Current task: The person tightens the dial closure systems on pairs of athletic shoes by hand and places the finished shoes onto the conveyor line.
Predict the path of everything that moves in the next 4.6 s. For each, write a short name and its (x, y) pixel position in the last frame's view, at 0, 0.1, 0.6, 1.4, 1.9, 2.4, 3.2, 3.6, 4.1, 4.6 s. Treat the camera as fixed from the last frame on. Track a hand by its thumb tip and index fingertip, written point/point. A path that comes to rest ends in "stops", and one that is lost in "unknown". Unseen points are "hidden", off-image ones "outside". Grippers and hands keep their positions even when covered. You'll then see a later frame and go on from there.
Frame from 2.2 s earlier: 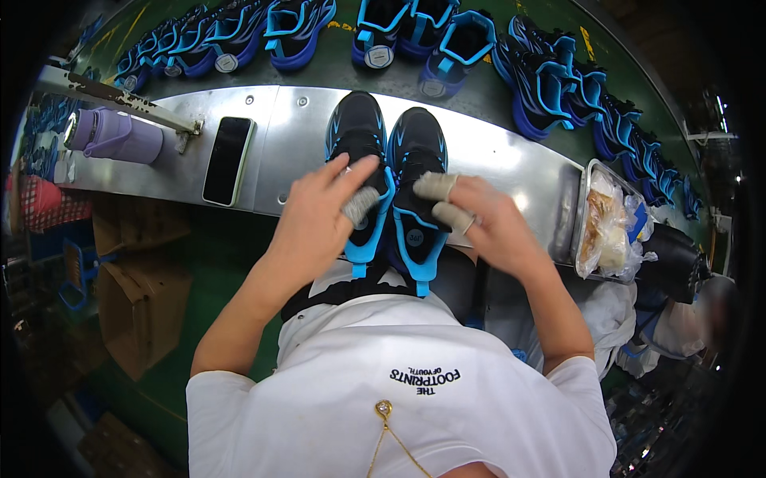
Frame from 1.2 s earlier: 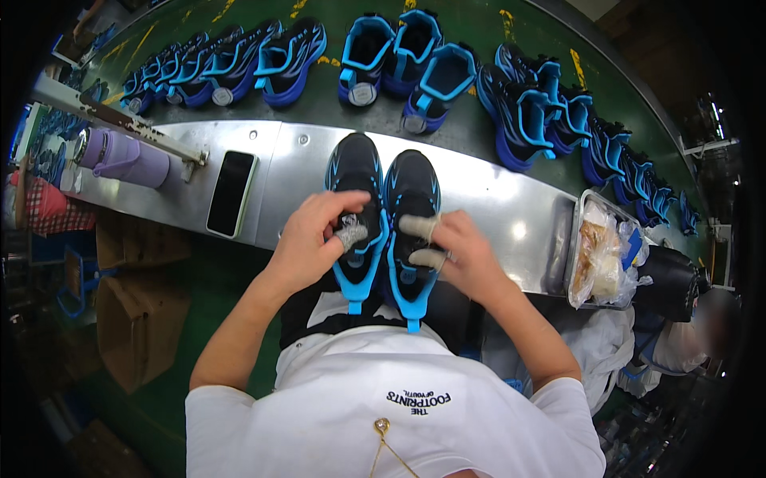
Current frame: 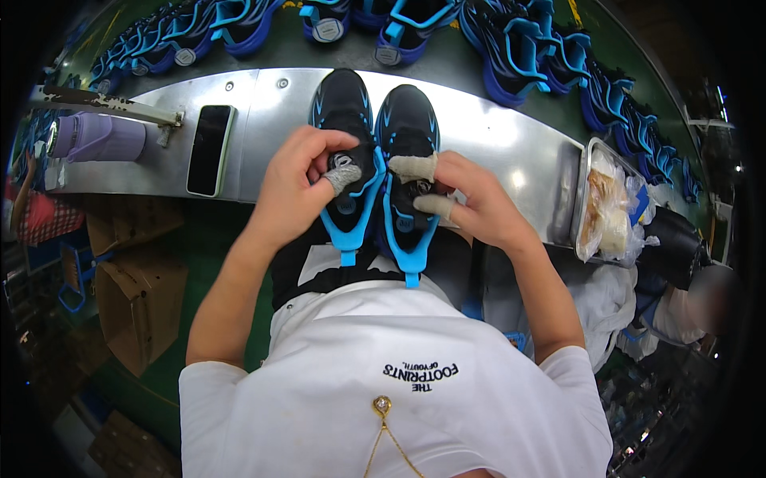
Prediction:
left hand: (342, 177)/(347, 139) (348, 187)/(354, 145) (340, 172)/(347, 135) (346, 177)/(345, 134) (350, 191)/(360, 176) (348, 174)/(349, 143) (346, 177)/(351, 139) (310, 209)/(326, 206) (309, 176)/(316, 159) (330, 181)/(337, 153)
right hand: (417, 217)/(401, 167) (419, 203)/(401, 159) (412, 210)/(395, 164) (424, 172)/(417, 118) (393, 155)/(375, 112) (389, 143)/(378, 118) (388, 144)/(371, 120) (362, 168)/(332, 131) (359, 181)/(346, 104) (360, 185)/(344, 143)

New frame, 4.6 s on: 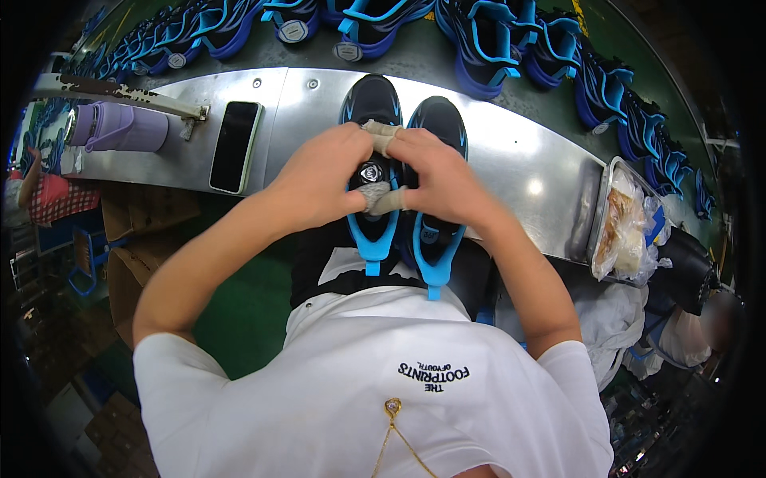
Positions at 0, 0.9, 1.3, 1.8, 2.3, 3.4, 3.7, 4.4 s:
black and blue dial sneaker: (372, 167) (377, 155) (343, 128) (334, 135) (334, 124) (335, 125) (349, 35) outside
black and blue dial sneaker: (437, 191) (441, 184) (414, 159) (406, 161) (408, 155) (408, 154) (422, 66) (407, 14)
black and blue dial sneaker: (377, 24) (377, 24) (377, 24) (377, 24) (377, 24) (377, 24) (377, 24) (274, 1)
black and blue dial sneaker: (479, 47) (479, 47) (479, 47) (479, 47) (479, 47) outside (513, 16) (496, 100)
black and blue dial sneaker: (517, 14) (517, 14) (517, 14) (517, 14) (517, 14) (428, 10) (554, 56) (553, 65)
black and blue dial sneaker: (553, 50) (553, 50) (553, 50) (553, 50) (553, 50) (476, 43) (583, 100) (586, 108)
left hand: (360, 189)/(369, 161) (417, 246)/(418, 232) (379, 214)/(380, 203) (374, 223)/(386, 203) (381, 210)/(386, 194) (373, 208)/(370, 199) (380, 101)/(375, 95) (276, 47)/(268, 41)
right hand: (390, 195)/(377, 152) (475, 117)/(465, 109) (374, 37)/(384, 24) (407, 78)/(393, 53) (394, 175)/(399, 148) (384, 43)/(397, 24) (512, 56)/(529, 45) (506, 156)/(516, 134)

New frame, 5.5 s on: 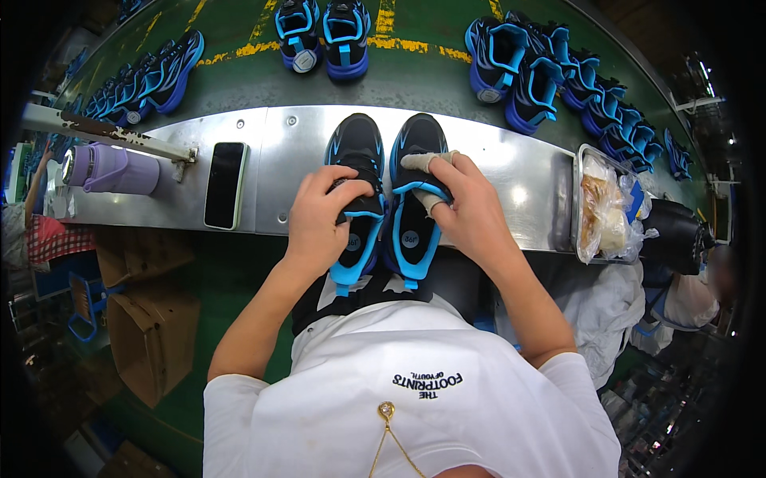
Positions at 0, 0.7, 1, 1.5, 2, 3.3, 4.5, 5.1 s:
left hand: (342, 215)/(365, 192) (350, 239)/(379, 211) (390, 247)/(385, 211) (387, 233)/(383, 193) (362, 213)/(378, 196) (344, 216)/(370, 199) (354, 215)/(369, 194) (364, 221)/(373, 190)
right hand: (426, 198)/(421, 167) (427, 225)/(409, 208) (443, 227)/(423, 203) (415, 233)/(411, 216) (438, 231)/(416, 203) (426, 224)/(422, 195) (424, 217)/(422, 186) (428, 223)/(423, 183)

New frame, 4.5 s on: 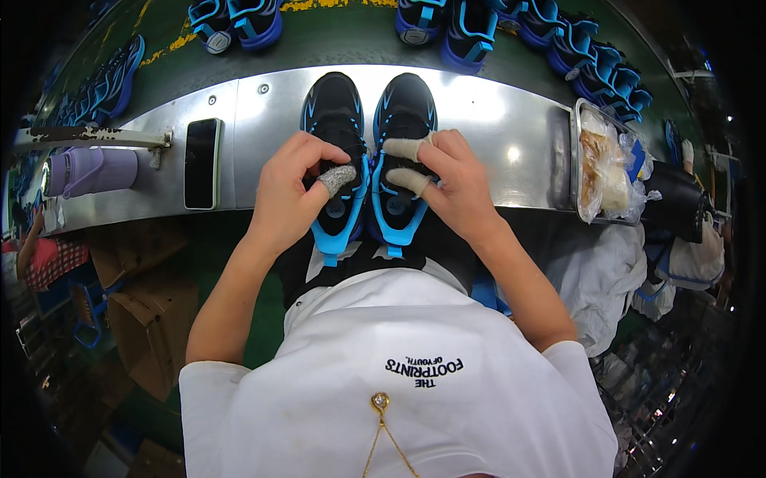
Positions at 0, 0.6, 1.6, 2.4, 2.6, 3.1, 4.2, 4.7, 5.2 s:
left hand: (327, 184)/(340, 159) (338, 189)/(345, 154) (409, 203)/(425, 201) (410, 200)/(423, 197) (405, 205)/(422, 203) (325, 174)/(326, 145) (345, 203)/(353, 187) (346, 199)/(359, 164) (340, 196)/(342, 157)
right hand: (404, 179)/(398, 145) (409, 186)/(399, 142) (419, 178)/(412, 136) (419, 191)/(401, 140) (416, 187)/(401, 152) (444, 142)/(437, 98) (321, 102)/(312, 79) (324, 97)/(315, 81) (321, 100)/(315, 87)

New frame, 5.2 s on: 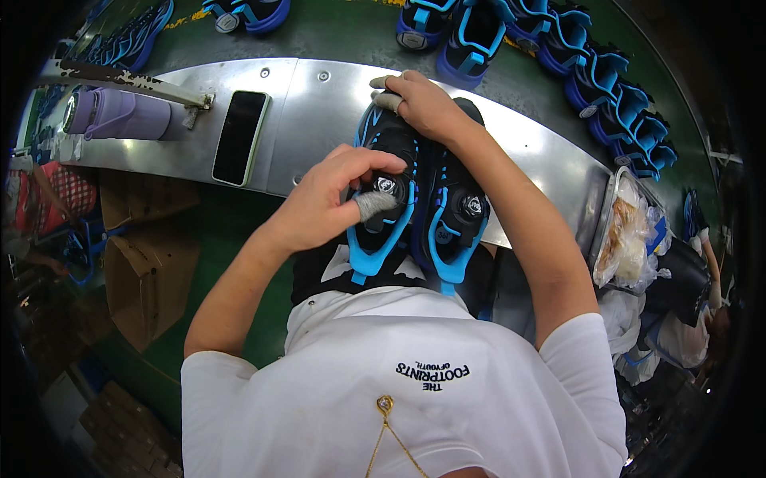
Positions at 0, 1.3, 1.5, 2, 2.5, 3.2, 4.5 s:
black and blue dial sneaker: (383, 183) (392, 176) (341, 159) (310, 135) outside (294, 9) (294, 9)
black and blue dial sneaker: (456, 196) (466, 192) (415, 160) (393, 143) outside outside outside
black and blue dial sneaker: (425, 19) (425, 19) (425, 19) (417, 3) (449, 73) (431, 149) (440, 157)
black and blue dial sneaker: (473, 43) (473, 43) (473, 43) (458, 43) (506, 124) (476, 184) (482, 197)
left hand: (382, 210)/(394, 172) (420, 265)/(428, 242) (392, 247)/(392, 225) (376, 210)/(368, 184) (344, 28)/(355, 1) (429, 161)/(456, 130) (442, 181)/(467, 153)
right hand: (377, 101)/(373, 85) (476, 185)/(464, 153) (473, 89)/(477, 54) (425, 34)/(429, 15) (475, 103)/(484, 96) (503, 205)/(500, 166) (473, 251)/(497, 194)

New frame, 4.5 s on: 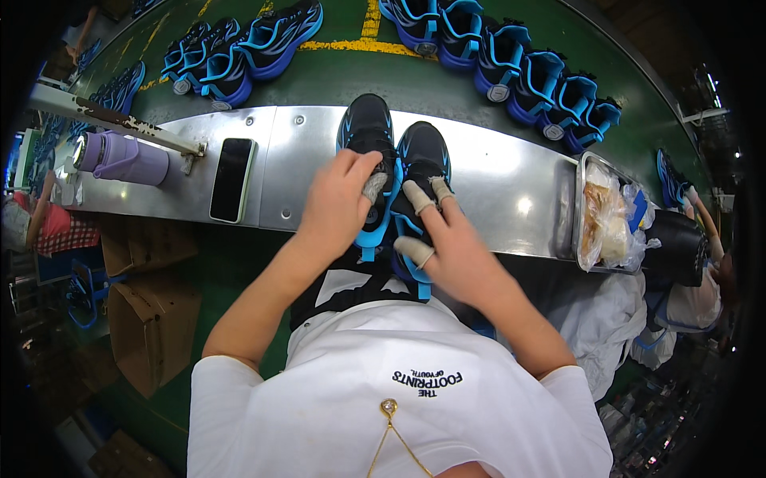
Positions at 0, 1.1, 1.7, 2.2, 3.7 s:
black and blue dial sneaker: (367, 173) (380, 174) (382, 176) (391, 179) (389, 175)
black and blue dial sneaker: (420, 206) (431, 208) (436, 209) stops
left hand: (364, 189)/(378, 160) (383, 181)/(399, 167) (376, 185)/(396, 154) (387, 187)/(402, 168) (436, 248)/(444, 244)
right hand: (401, 247)/(412, 188) (433, 246)/(416, 230) (435, 239)/(427, 213) (443, 237)/(434, 200) (437, 235)/(426, 196)

